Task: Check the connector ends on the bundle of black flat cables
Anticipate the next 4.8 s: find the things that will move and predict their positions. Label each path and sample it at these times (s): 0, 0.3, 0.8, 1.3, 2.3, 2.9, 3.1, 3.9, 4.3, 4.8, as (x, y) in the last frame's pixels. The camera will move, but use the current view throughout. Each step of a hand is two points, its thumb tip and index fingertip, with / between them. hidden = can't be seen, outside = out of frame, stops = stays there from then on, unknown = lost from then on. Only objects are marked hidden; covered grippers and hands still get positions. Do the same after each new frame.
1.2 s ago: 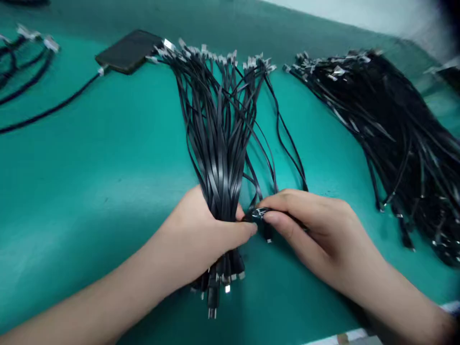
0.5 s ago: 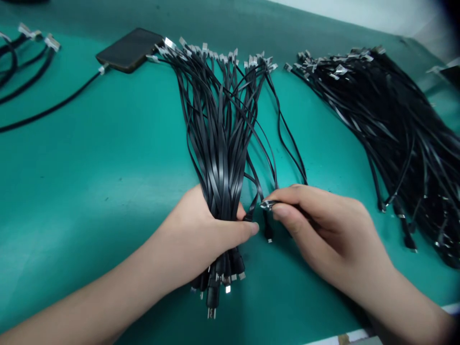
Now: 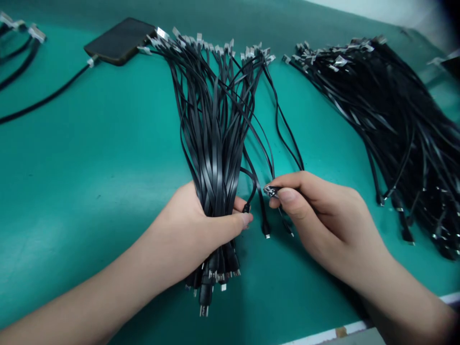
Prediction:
small metal clippers: (275, 193) (270, 197) (264, 205) (261, 208) (254, 213) (254, 212) (254, 213) (274, 212) (287, 211) (252, 233)
left hand: (254, 217)/(238, 208) (255, 208)/(243, 202) (253, 207)/(244, 201) (257, 207)/(244, 203) (249, 210)/(246, 208) (246, 209)/(246, 207) (246, 212)/(243, 211) (246, 212)/(247, 204) (252, 208)/(246, 205) (246, 209)/(238, 198)
right hand: (279, 190)/(270, 197) (274, 196)/(271, 213) (264, 209)/(259, 215) (264, 213)/(256, 219) (268, 229)/(248, 213) stops

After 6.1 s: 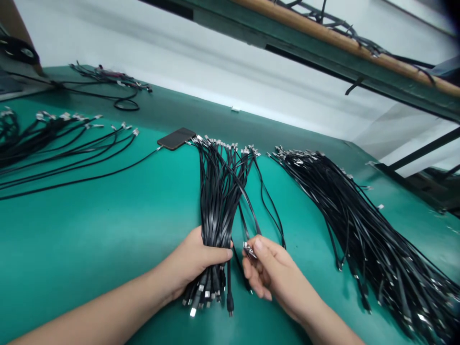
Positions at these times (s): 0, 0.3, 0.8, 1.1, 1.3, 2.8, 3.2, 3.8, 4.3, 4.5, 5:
small metal clippers: (249, 249) (233, 281) (243, 243) (241, 236) (264, 224) (246, 256) (245, 256) (245, 258) (248, 254) (251, 246) (244, 258)
left hand: (237, 254)/(231, 244) (241, 250)/(230, 243) (239, 252)/(234, 247) (240, 255)/(234, 252) (240, 255)/(232, 247) (240, 262)/(226, 252) stops
right hand: (251, 235)/(247, 258) (232, 267)/(236, 283) (242, 236)/(245, 250) (244, 228)/(243, 243) (264, 216)/(257, 229) (243, 259)/(239, 259) (242, 262)/(235, 255) (241, 260)/(245, 273) (245, 253)/(247, 267) (250, 247)/(247, 256) (241, 259)/(239, 269)

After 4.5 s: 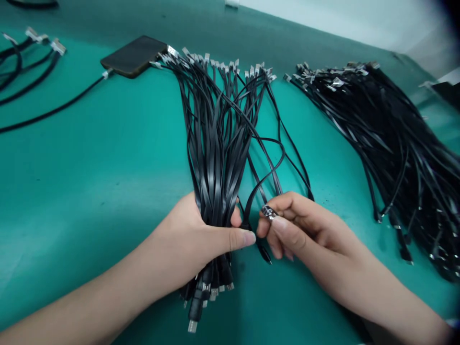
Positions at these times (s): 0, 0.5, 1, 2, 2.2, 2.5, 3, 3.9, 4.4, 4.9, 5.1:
small metal clippers: (271, 214) (259, 230) (260, 231) (282, 216) (279, 215) (266, 224) (261, 224) (299, 198) (265, 268) (245, 269) (270, 226)
left hand: (257, 236)/(232, 224) (257, 237)/(234, 225) (258, 239)/(233, 227) (259, 236)/(233, 224) (258, 235)/(232, 224) (256, 236)/(234, 223) (256, 236)/(235, 220) (257, 235)/(234, 224) (247, 222)/(242, 215) (249, 227)/(235, 213) (250, 233)/(235, 218)
right hand: (270, 216)/(264, 228) (254, 232)/(252, 244) (256, 236)/(252, 247) (275, 218)/(269, 230) (282, 222)/(266, 217) (274, 227)/(259, 219) (265, 225)/(254, 221) (304, 198)/(290, 195) (275, 274)/(250, 265) (252, 264)/(247, 271) (271, 223)/(271, 236)

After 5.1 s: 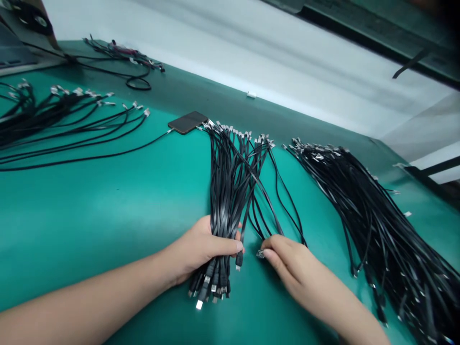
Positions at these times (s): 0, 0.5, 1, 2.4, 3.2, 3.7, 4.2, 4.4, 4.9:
small metal clippers: (262, 254) (255, 256) (245, 263) (262, 245) (253, 250) (286, 235) (246, 277) (251, 275) (260, 260)
left hand: (248, 249)/(239, 240) (247, 247)/(239, 238) (250, 242)/(242, 242) (251, 252)/(237, 246) (249, 255)/(236, 247) (252, 243)/(245, 248) (244, 240)/(247, 233) (243, 243)/(247, 238) (245, 254)/(241, 240)
right hand: (262, 250)/(262, 264) (256, 250)/(249, 262) (245, 261)/(241, 265) (260, 251)/(258, 254) (255, 253)/(253, 260) (281, 243)/(278, 235) (253, 281)/(243, 272) (256, 277)/(250, 276) (261, 259)/(261, 270)

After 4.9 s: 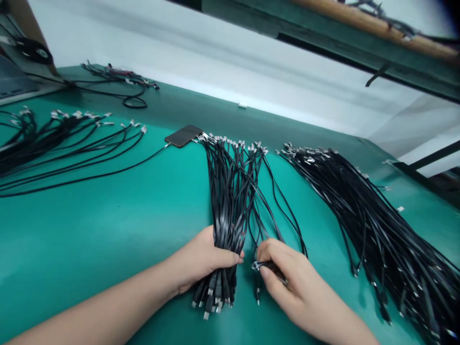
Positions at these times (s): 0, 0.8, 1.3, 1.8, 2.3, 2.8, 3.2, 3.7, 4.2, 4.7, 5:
small metal clippers: (261, 265) (244, 263) (270, 232) (274, 227) (272, 230) (265, 243) (265, 256) (264, 256) (259, 253) stops
left hand: (245, 260)/(242, 246) (248, 251)/(240, 249) (251, 259)/(242, 250) (253, 257)/(242, 252) (254, 259)/(252, 249) (251, 264)/(240, 254) (250, 260)/(238, 252) stops
right hand: (261, 264)/(263, 275) (248, 254)/(245, 265) (271, 229)/(267, 241) (275, 227)/(269, 227) (274, 224)/(266, 235) (263, 241)/(259, 248) (268, 256)/(252, 248) (271, 258)/(254, 251) (265, 263)/(254, 250) (264, 263)/(250, 251) (262, 265)/(249, 252)

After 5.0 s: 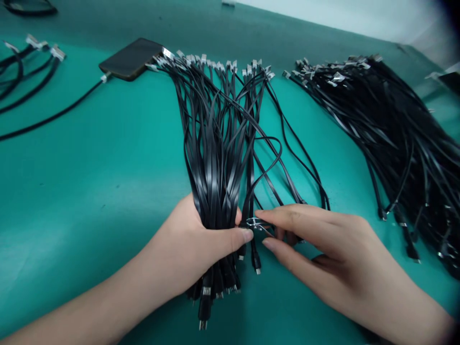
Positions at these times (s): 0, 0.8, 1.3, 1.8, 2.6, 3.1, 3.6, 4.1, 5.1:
small metal clippers: (260, 225) (260, 227) (265, 225) (262, 229) (259, 228) (264, 221) (261, 227) (273, 213) (260, 223)
right hand: (270, 237)/(249, 222) (272, 234)/(248, 228) (266, 232)/(258, 232) (263, 235)/(259, 240) (261, 233)/(261, 244) (277, 232)/(263, 221) (275, 240)/(263, 228) (279, 221)/(269, 211) (258, 228)/(260, 239)

